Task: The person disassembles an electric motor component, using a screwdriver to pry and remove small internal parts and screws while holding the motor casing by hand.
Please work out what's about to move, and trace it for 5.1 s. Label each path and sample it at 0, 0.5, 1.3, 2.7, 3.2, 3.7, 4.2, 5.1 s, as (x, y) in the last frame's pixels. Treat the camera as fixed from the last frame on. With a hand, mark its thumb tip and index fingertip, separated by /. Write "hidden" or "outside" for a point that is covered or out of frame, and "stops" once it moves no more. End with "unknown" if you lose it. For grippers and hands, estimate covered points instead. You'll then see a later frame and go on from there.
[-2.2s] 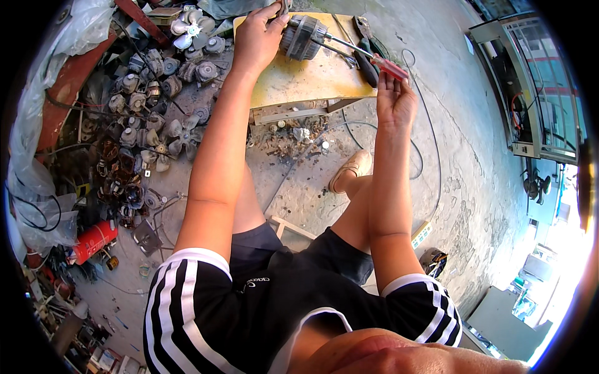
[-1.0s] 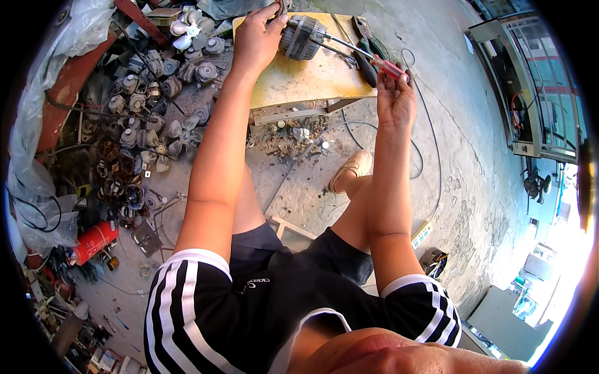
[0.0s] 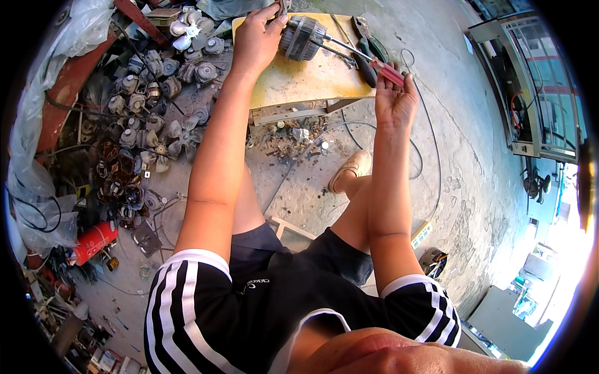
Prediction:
red-handled nut driver: (373, 62) (374, 60) (372, 61) (348, 39) (348, 63) (349, 71) (346, 71) (341, 71)
ratchet wrench with dark grip: (283, 7) (283, 7) (281, 7) outside outside outside outside outside
right hand: (412, 76)/(406, 70) (413, 76)/(406, 68) (403, 74)/(396, 69) (325, 31)/(336, 48) (325, 31)/(329, 48) (327, 39)/(333, 43) (332, 42)/(336, 46) (339, 37)/(333, 43)

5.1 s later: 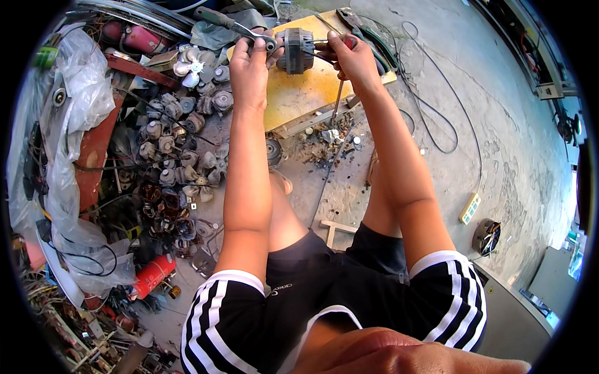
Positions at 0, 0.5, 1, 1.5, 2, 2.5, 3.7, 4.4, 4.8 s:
red-handled nut driver: (344, 69) (372, 53) (393, 83) (392, 59) (419, 58) (412, 55) (427, 45) (419, 51) (403, 49)
ratchet wrench with dark grip: (234, 26) (232, 28) (226, 33) (227, 40) (334, 27) (338, 3) (332, 16) (350, 18) (320, 24)
long motor bolt: (320, 41) (336, 54) (350, 61) stops
left hand: (260, 39)/(264, 31) (257, 39)/(260, 32) (250, 48)/(248, 45) (243, 54)/(240, 61) (354, 47)/(340, 50) (338, 7)/(342, 11) outside/(337, 10) outside/(345, 23) (315, 7)/(311, 32)
right hand: (329, 37)/(327, 44) (356, 58)/(356, 53) (365, 48)/(371, 60) (418, 32)/(396, 48) (452, 46)/(428, 54) (428, 47)/(412, 53) (435, 38)/(426, 43) (436, 44)/(425, 52) (420, 45)/(408, 46)

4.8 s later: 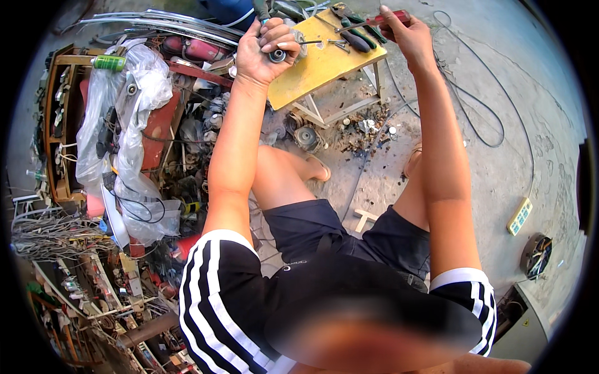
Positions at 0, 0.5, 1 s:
red-handled nut driver: (373, 22) (340, 51) (332, 54)
ratchet wrench with dark grip: (266, 25) (254, 75) (289, 67)
left hand: (265, 15)/(260, 32) (257, 65)/(263, 68) (272, 75)/(266, 61)
right hand: (383, 12)/(382, 19) (343, 61)/(347, 45) (337, 66)/(343, 55)

